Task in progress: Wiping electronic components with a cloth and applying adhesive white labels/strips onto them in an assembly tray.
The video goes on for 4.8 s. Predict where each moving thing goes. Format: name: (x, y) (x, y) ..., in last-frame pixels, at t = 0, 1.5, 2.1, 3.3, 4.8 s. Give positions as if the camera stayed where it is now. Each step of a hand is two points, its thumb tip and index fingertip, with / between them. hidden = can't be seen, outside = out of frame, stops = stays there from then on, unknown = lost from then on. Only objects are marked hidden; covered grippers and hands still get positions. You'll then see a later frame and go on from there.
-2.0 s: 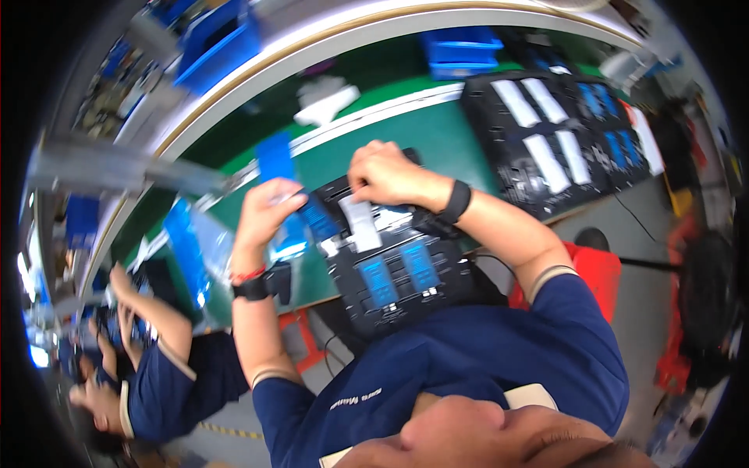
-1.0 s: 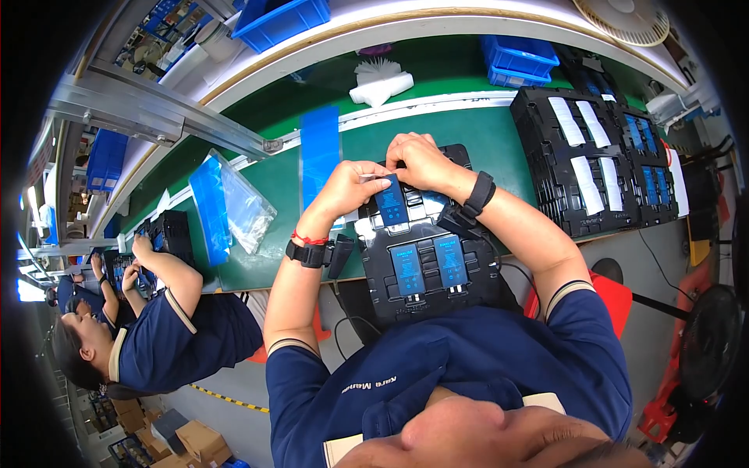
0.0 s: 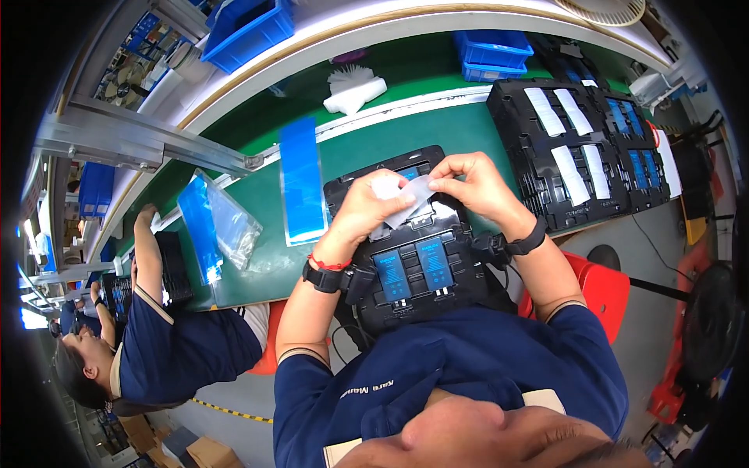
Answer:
blue battery cell: (408, 177) (406, 192) stops
white strip: (412, 201) (416, 219) (419, 222) (420, 225) hidden
white strip: (386, 187) (373, 166) (387, 170) (378, 160) (398, 212)
left hand: (413, 200)/(408, 185) (398, 175)/(398, 167) (406, 179)/(407, 171) (404, 171)/(406, 165) (426, 224)/(423, 198)
right hand: (432, 185)/(432, 183) (414, 173)/(415, 170) (415, 171)/(414, 167) (410, 170)/(411, 166) (425, 211)/(431, 210)

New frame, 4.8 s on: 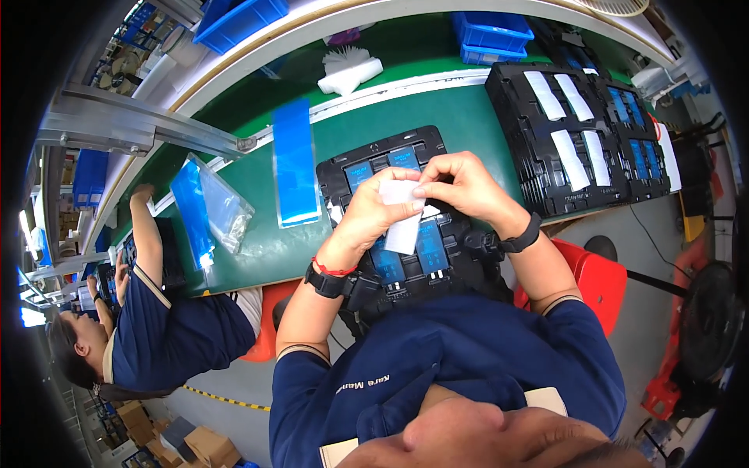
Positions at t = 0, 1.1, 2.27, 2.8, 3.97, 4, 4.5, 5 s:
blue battery cell: (432, 247) (400, 228) (432, 251) (426, 256) stops
blue battery cell: (387, 262) (387, 262) (387, 262) (387, 262) (376, 259) (375, 259) (370, 262) (383, 263)
white strip: (404, 222) (438, 262) (439, 274) stops
white strip: (392, 192) (363, 211) (415, 226) (414, 215) (410, 268) (409, 268) (391, 283) (393, 286)
left hand: (421, 204)/(418, 177) (387, 227)/(387, 215) (429, 239)/(435, 224) (420, 227)/(428, 202) (366, 256)/(370, 242) (364, 256)/(366, 244) (367, 255)/(365, 240) (382, 257)/(385, 244)
right hand: (420, 191)/(426, 190) (438, 239)/(440, 232) (443, 214)/(439, 204) (443, 209)/(443, 200) (420, 252)/(425, 246) (418, 253)/(424, 246) (389, 246)/(387, 240) (386, 234)/(381, 235)

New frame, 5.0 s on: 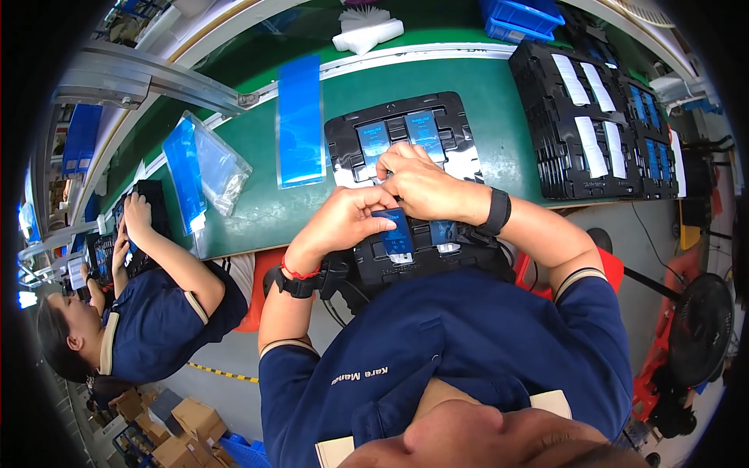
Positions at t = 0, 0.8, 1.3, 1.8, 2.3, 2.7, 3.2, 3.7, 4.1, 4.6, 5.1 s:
thick bundle of white strips: (367, 33) (367, 33) (367, 33) (367, 33) (374, 30) (323, 38) (317, 118) (323, 140) (327, 154) (297, 121) (280, 131)
thin stack of white strips: hidden hidden hidden hidden hidden hidden hidden hidden hidden (355, 128) (381, 104)
left hand: (391, 225)/(395, 212) (392, 226)/(394, 214) (387, 212)/(390, 187) (328, 182)/(328, 178) (379, 55)/(371, 25) (313, 37)/(323, 31) (289, 133)/(326, 100) (324, 152)/(335, 114) (341, 171)/(351, 122) (313, 134)/(293, 110) (328, 140)/(314, 127)
right hand: (396, 201)/(390, 202) (396, 206)/(392, 201) (431, 175)/(427, 156) (479, 189)/(482, 172) (472, 190)/(480, 177) (475, 187)/(483, 175) (367, 171)/(359, 134) (367, 156)/(351, 143) (365, 151)/(354, 145) (379, 132)/(378, 125) (406, 102)/(400, 102)

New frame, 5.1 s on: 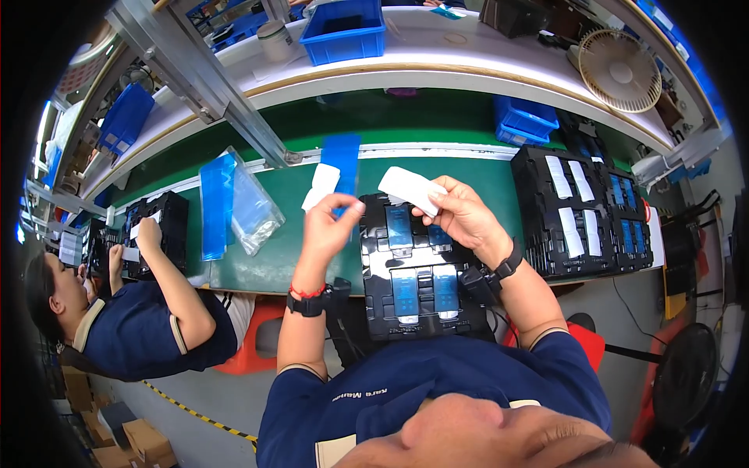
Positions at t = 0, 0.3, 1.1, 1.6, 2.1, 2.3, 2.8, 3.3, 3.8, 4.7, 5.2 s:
thin stack of white strips: (412, 190) (403, 209) (407, 212) (403, 225) (408, 240) (412, 243) (385, 243) (384, 244) (394, 248) (355, 257) (367, 260)
white strip: hidden hidden hidden hidden hidden (437, 226) (445, 213) (440, 224) stops
white strip: hidden hidden hidden hidden hidden hidden hidden hidden (415, 233) (397, 226) (398, 229)
left hand: (360, 211)/(350, 197) (403, 214)/(416, 198) (402, 215)/(414, 200) (392, 211)/(416, 203) (420, 234)/(423, 224) (426, 239)/(428, 227) (397, 234)/(398, 230) (394, 234)/(395, 230) (409, 242)/(408, 233) (360, 248)/(365, 240) (380, 254)/(379, 244)
right hand: (432, 191)/(426, 191) (424, 212)/(420, 208) (425, 237)/(423, 225) (418, 271)/(417, 241) (437, 234)/(445, 217) (439, 223)/(441, 227) (459, 229)/(457, 225) (453, 252)/(451, 247) (432, 247)/(433, 225) (409, 251)/(413, 250) (402, 260)/(410, 243)

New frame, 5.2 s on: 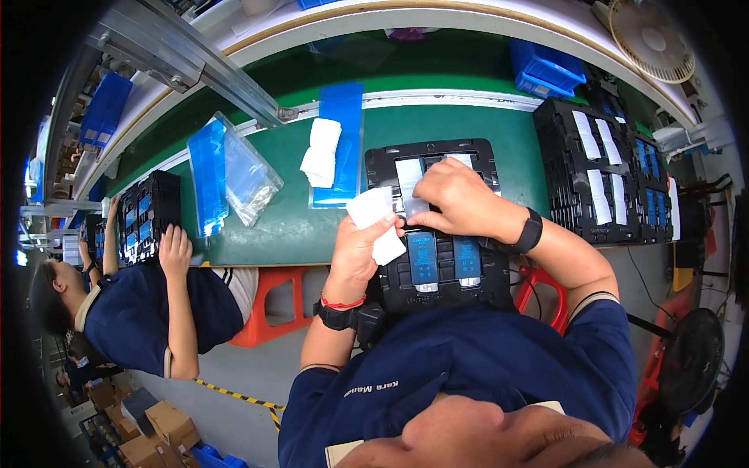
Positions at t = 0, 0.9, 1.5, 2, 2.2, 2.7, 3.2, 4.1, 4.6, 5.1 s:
thin stack of white strips: (377, 222) (382, 234) (414, 247) (350, 254) (386, 269) (410, 282) stops
white strip: hidden hidden (438, 227) (427, 245) (419, 256) stops
left hand: (391, 215)/(390, 203) (397, 228)/(396, 218) (436, 248)/(432, 229) (375, 253)/(363, 240) (396, 271)/(400, 260) (394, 275)/(417, 264) stops
right hand: (417, 221)/(425, 201) (481, 278)/(482, 272) (451, 263)/(460, 237) (451, 264)/(451, 259) (443, 286)/(441, 279) (470, 257)/(479, 244) (482, 278)/(478, 256) (467, 242)/(478, 233) (463, 259)/(475, 254) (466, 247)/(473, 223)

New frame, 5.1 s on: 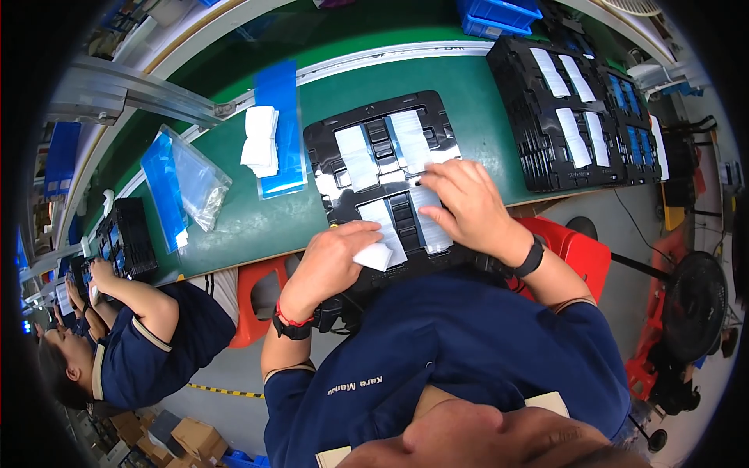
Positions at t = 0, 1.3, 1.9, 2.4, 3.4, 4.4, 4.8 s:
thin stack of white strips: (373, 256) (374, 256) (373, 257) (370, 211) (378, 263) stops
left hand: (356, 254)/(379, 237) (361, 251)/(379, 238) (359, 254)/(379, 238) (341, 216)/(366, 186) (357, 261)/(380, 241) (348, 264)/(384, 244) (352, 265)/(381, 244)
right hand: (427, 211)/(429, 184) (426, 137)/(420, 124) (437, 174)/(436, 165) (445, 221)/(441, 218) (446, 230)/(437, 218) (446, 245)/(440, 225) (448, 232)/(448, 216)

